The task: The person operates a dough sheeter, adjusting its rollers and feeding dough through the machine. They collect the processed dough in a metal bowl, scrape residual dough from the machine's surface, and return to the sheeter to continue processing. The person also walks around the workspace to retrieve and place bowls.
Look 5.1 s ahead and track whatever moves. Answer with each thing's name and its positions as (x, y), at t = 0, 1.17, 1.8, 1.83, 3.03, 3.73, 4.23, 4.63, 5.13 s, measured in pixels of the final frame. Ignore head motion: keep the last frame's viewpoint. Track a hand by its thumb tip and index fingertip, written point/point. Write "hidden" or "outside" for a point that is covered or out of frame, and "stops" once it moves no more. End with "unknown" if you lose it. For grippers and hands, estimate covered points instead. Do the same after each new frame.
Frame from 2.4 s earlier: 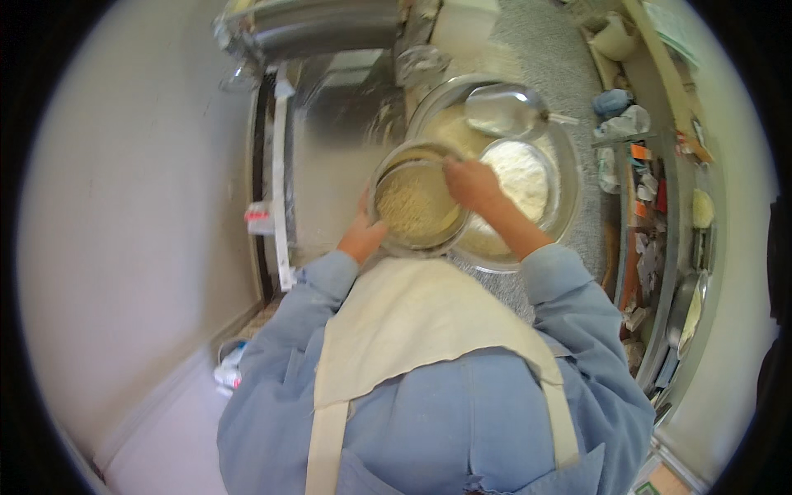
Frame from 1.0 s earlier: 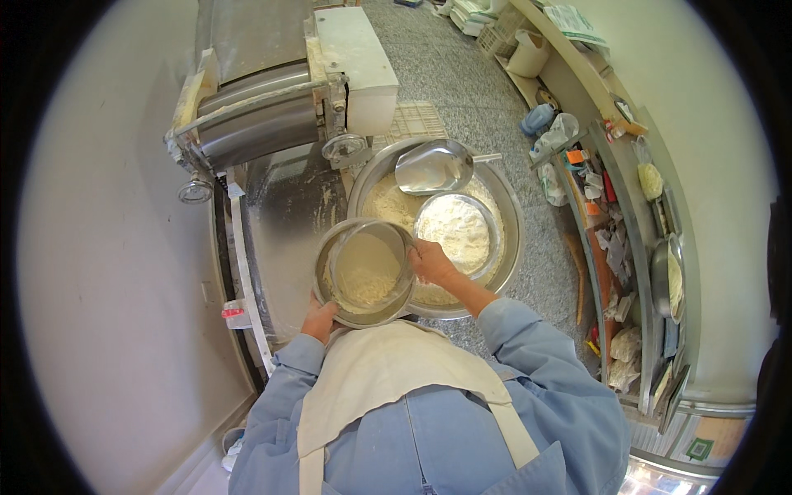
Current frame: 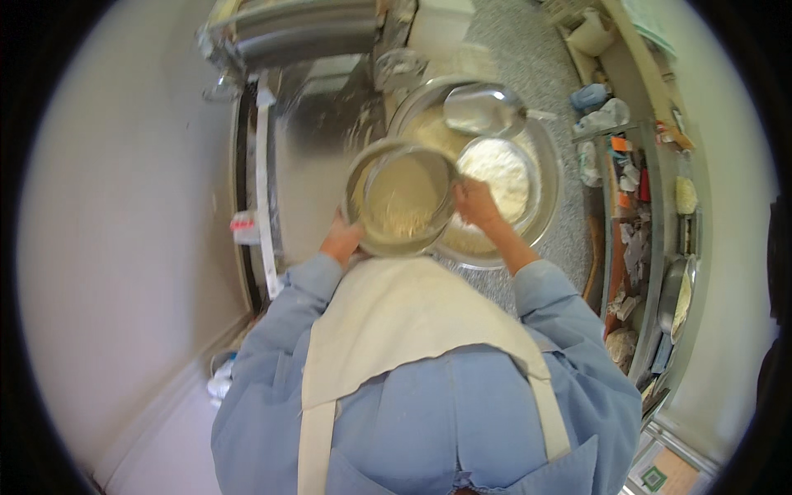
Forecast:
deep metal bowl of yellow flour: (400, 198) (385, 205) (357, 202) (357, 202) (338, 224) (279, 248) (381, 136) (443, 122) (553, 124)
round metal sieve: (410, 193) (427, 170) (444, 124) (444, 124) (337, 228) (286, 248) (411, 151) (474, 132) (572, 135)
left hand: (363, 228)/(350, 205) (358, 234)/(346, 207) (333, 240)/(326, 223) (333, 241)/(326, 223) (335, 270)/(312, 252) (293, 300)/(291, 287) (397, 255)/(396, 236) (455, 214)/(449, 194) (567, 165)/(562, 152)
right hand: (452, 190)/(454, 194) (471, 176)/(470, 176) (457, 154)/(473, 139) (456, 154)/(472, 140) (385, 185)/(380, 177) (459, 204)/(452, 186) (631, 305)/(623, 285) (656, 289)/(651, 276) (657, 248)/(654, 246)

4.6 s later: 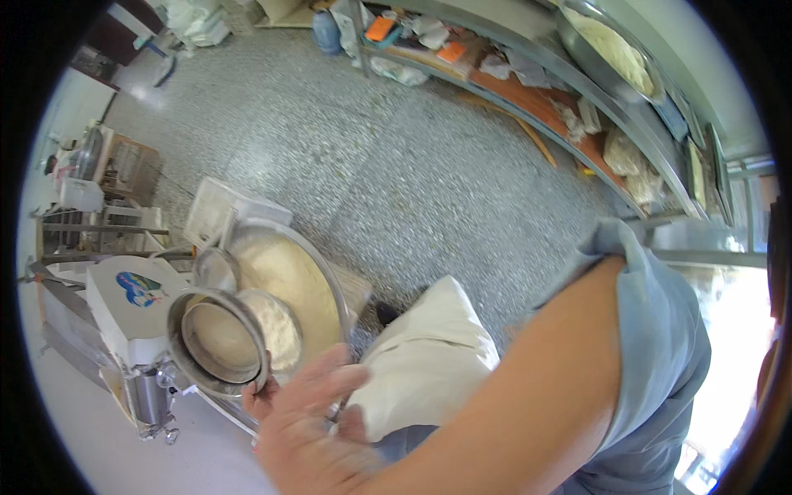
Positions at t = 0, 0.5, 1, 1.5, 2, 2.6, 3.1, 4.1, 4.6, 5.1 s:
deep metal bowl of yellow flour: (218, 342) (242, 217) (231, 128) (240, 10) outside outside outside hidden hidden hidden
round metal sieve: (222, 339) (248, 209) (233, 119) (246, 1) outside outside hidden hidden hidden hidden
left hand: (273, 397)/(265, 378) (268, 252)/(261, 237) (238, 146)/(239, 141) (238, 14)/(240, 18) outside outside outside (653, 158)/(651, 139) (690, 255)/(695, 241) (714, 289)/(717, 279)
right hand: (346, 410)/(335, 383) (458, 120)/(453, 122) (415, 62)/(413, 62) (450, 117)/(455, 121) (446, 87)/(446, 95) (346, 131)/(349, 132) (374, 160)/(367, 162) (420, 223)/(413, 226) (559, 328)/(552, 329) (588, 329)/(584, 331)

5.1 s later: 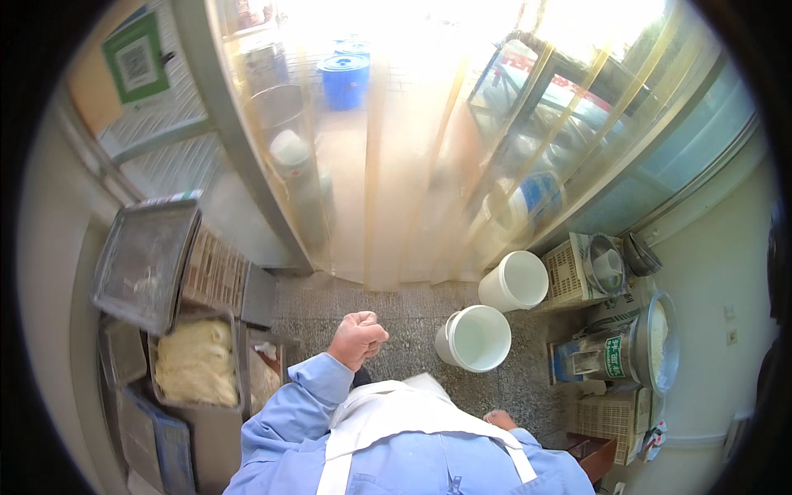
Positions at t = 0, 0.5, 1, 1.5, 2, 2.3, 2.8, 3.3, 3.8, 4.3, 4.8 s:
translucent plastic strip curtain: (396, 161) (411, 156) (281, 154) hidden hidden hidden hidden hidden (468, 95) (484, 165) (536, 213)
left hand: (387, 335)/(359, 329) (436, 159)/(418, 152) (335, 57)/(325, 64) (341, 15)/(332, 21) (382, 19)/(374, 21) (397, 20)/(389, 21) (395, 26)/(389, 26) (411, 26)/(404, 26) (450, 62)/(446, 59) (439, 109)/(452, 107) (440, 160)/(459, 158)
right hand: (483, 425)/(484, 425) (482, 352)/(483, 356) (465, 282)/(468, 289) (438, 228)/(440, 237) (450, 182)/(450, 190) (436, 169)/(435, 177) (414, 155)/(413, 164) (400, 160)/(396, 167) (389, 187)/(385, 195) (410, 164)/(405, 170) (404, 231)/(399, 233)

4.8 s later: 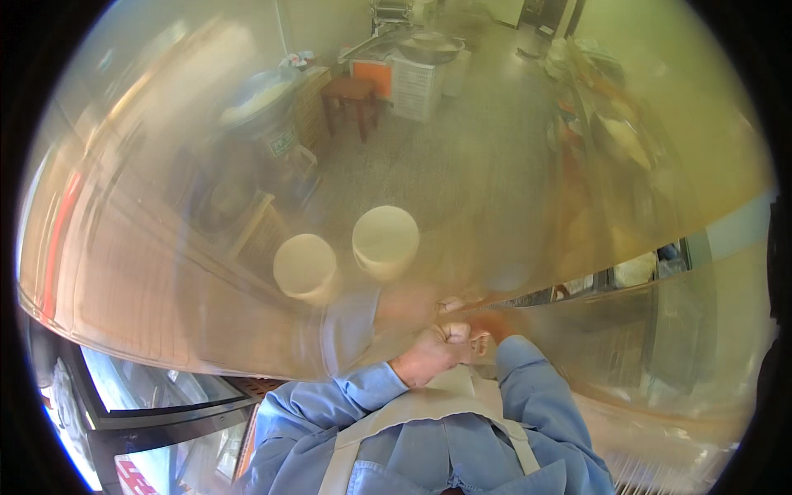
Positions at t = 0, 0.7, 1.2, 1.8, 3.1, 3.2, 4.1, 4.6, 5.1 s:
shallow metal bowl of white flour: hidden (440, 41) (440, 41) (440, 41) (439, 45) (433, 41) (300, 40) (257, 117) (261, 103)
translucent plastic strip curtain: (421, 210) (231, 312) (231, 312) (231, 312) (231, 312) (231, 312) (231, 312) hidden hidden
left hand: (472, 350)/(444, 345) (403, 133)/(394, 144) (380, 105)/(376, 111) (385, 61)/(384, 63) (366, 33)/(367, 33) (379, 37)/(379, 37) (309, 70)/(307, 71) (272, 143)/(267, 152) (273, 104)/(265, 110)
right hand: (461, 345)/(461, 348) (582, 175)/(582, 178) (549, 173)/(550, 178) (492, 105)/(491, 109) (451, 61)/(452, 66) (448, 56)/(449, 60) (345, 40)/(343, 47) (357, 44)/(357, 50) (404, 35)/(409, 36)

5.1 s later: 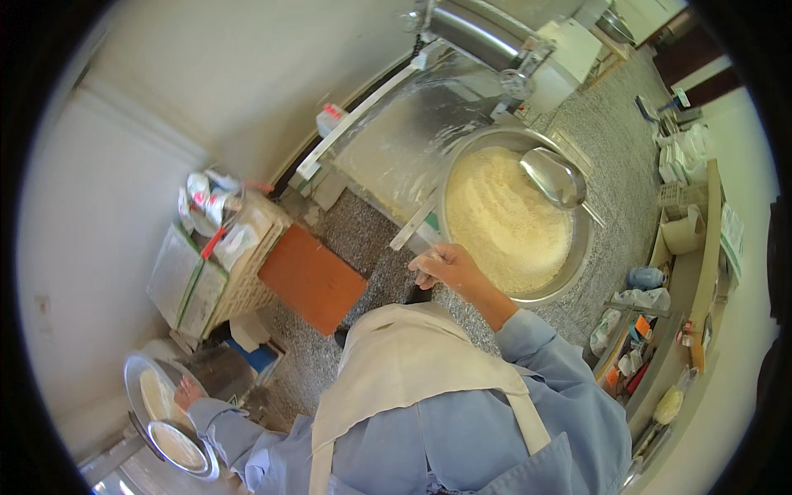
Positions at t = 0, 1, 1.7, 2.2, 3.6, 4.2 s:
left hand: (178, 377)/(174, 378) (474, 125)/(479, 148) (409, 140)/(410, 147) (376, 129)/(378, 133) (423, 24)/(399, 12) (427, 21)/(396, 19)
right hand: (419, 258)/(434, 269) (486, 179)/(510, 172) (484, 175)/(505, 166) (481, 174)/(507, 163) (520, 101)/(533, 87) (519, 110)/(530, 84)

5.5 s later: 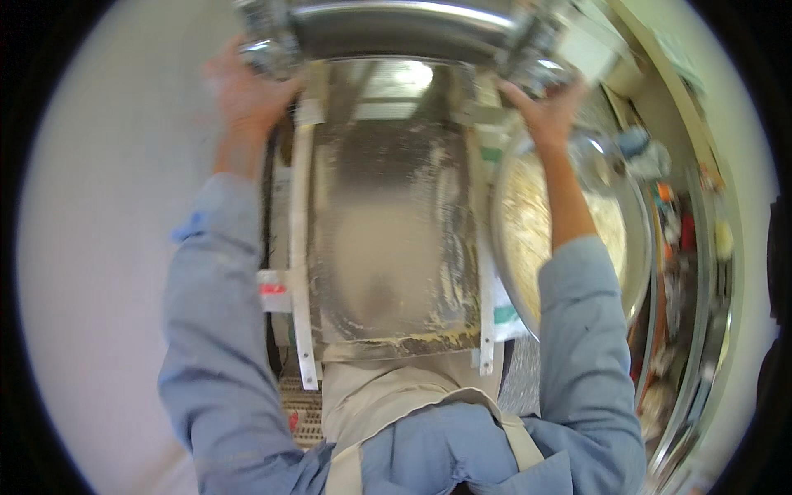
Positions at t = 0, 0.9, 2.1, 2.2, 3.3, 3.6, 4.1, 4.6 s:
left hand: (301, 69)/(240, 38) (311, 71)/(237, 39) (299, 63)/(227, 54) (300, 61)/(226, 53) (304, 62)/(234, 48) (305, 62)/(232, 50) (301, 60)/(225, 55) (301, 62)/(221, 57)
right hand: (502, 85)/(563, 66) (513, 80)/(552, 50) (513, 73)/(571, 68) (513, 73)/(573, 68) (510, 71)/(575, 66) (511, 71)/(576, 66) (514, 66)/(576, 69) (502, 69)/(571, 68)

